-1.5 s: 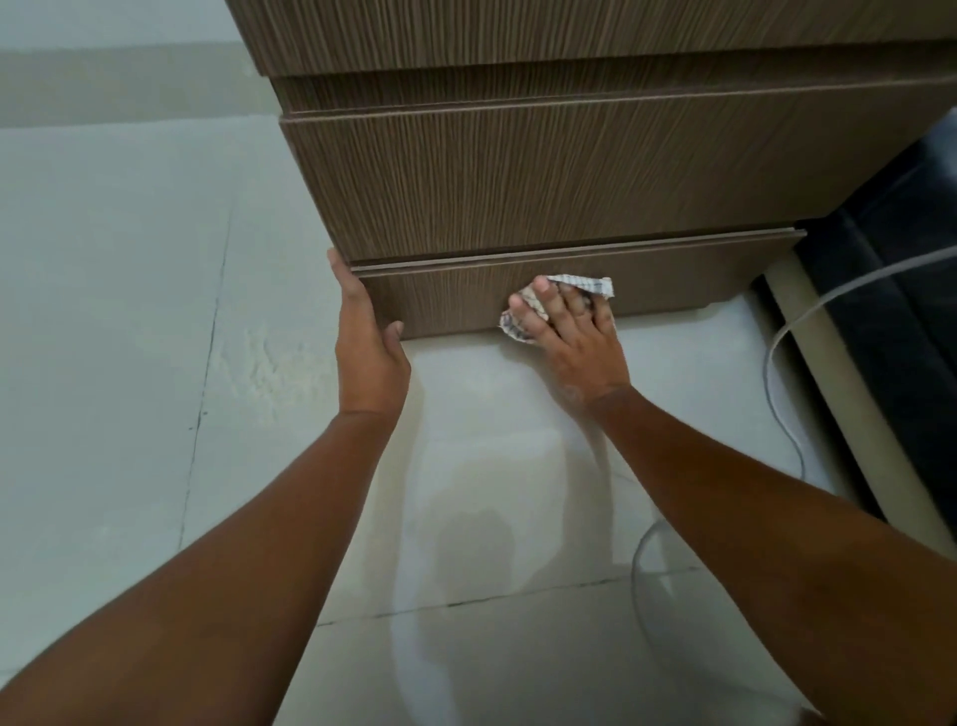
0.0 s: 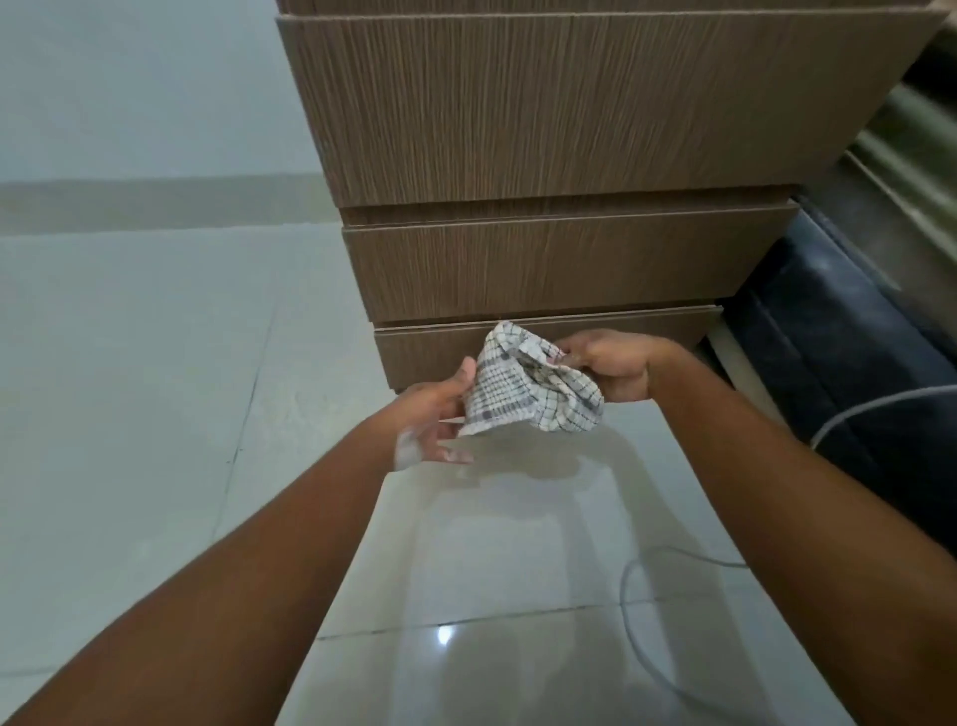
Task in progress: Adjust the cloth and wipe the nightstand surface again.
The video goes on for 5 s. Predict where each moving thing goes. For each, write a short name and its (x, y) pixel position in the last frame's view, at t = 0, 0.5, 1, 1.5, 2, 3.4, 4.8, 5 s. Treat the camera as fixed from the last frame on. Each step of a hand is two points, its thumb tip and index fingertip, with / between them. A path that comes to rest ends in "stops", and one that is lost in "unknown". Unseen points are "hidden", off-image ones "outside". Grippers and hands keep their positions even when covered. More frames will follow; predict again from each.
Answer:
white checkered cloth: (523, 385) (482, 359) (517, 360) (497, 339) (507, 375) (496, 400) (506, 368) (501, 348)
left hand: (481, 367)/(492, 395) (440, 352)/(454, 347) (464, 344)/(473, 365) (463, 353)/(475, 340) (470, 432)/(462, 417) (484, 335)/(486, 337) (489, 339)/(488, 355) (482, 324)/(483, 336)
right hand: (547, 370)/(526, 379) (506, 343)/(493, 344) (529, 309)/(502, 321) (522, 318)/(511, 311) (503, 320)/(491, 311) (526, 327)/(517, 324) (512, 361)/(509, 359) (516, 330)/(521, 339)

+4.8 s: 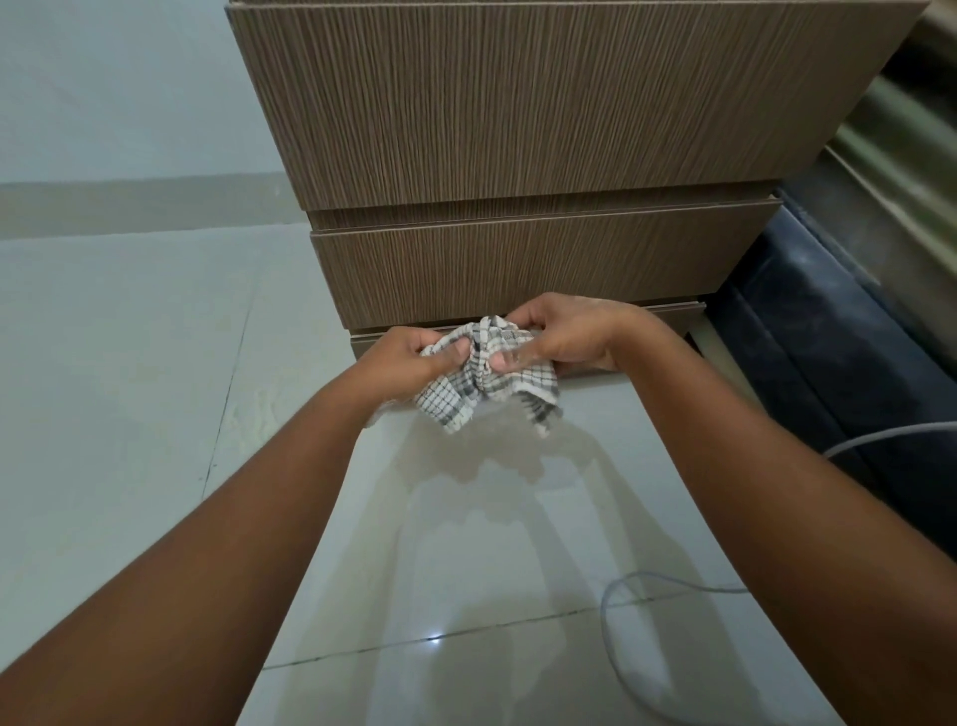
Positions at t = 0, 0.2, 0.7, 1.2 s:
white checkered cloth: (487, 374) (482, 353) (524, 299) outside
left hand: (470, 344)/(468, 361) (461, 329)/(463, 340) (496, 293)/(498, 297) outside
right hand: (493, 368)/(490, 365) (497, 334)/(503, 344) (551, 275)/(547, 273) outside

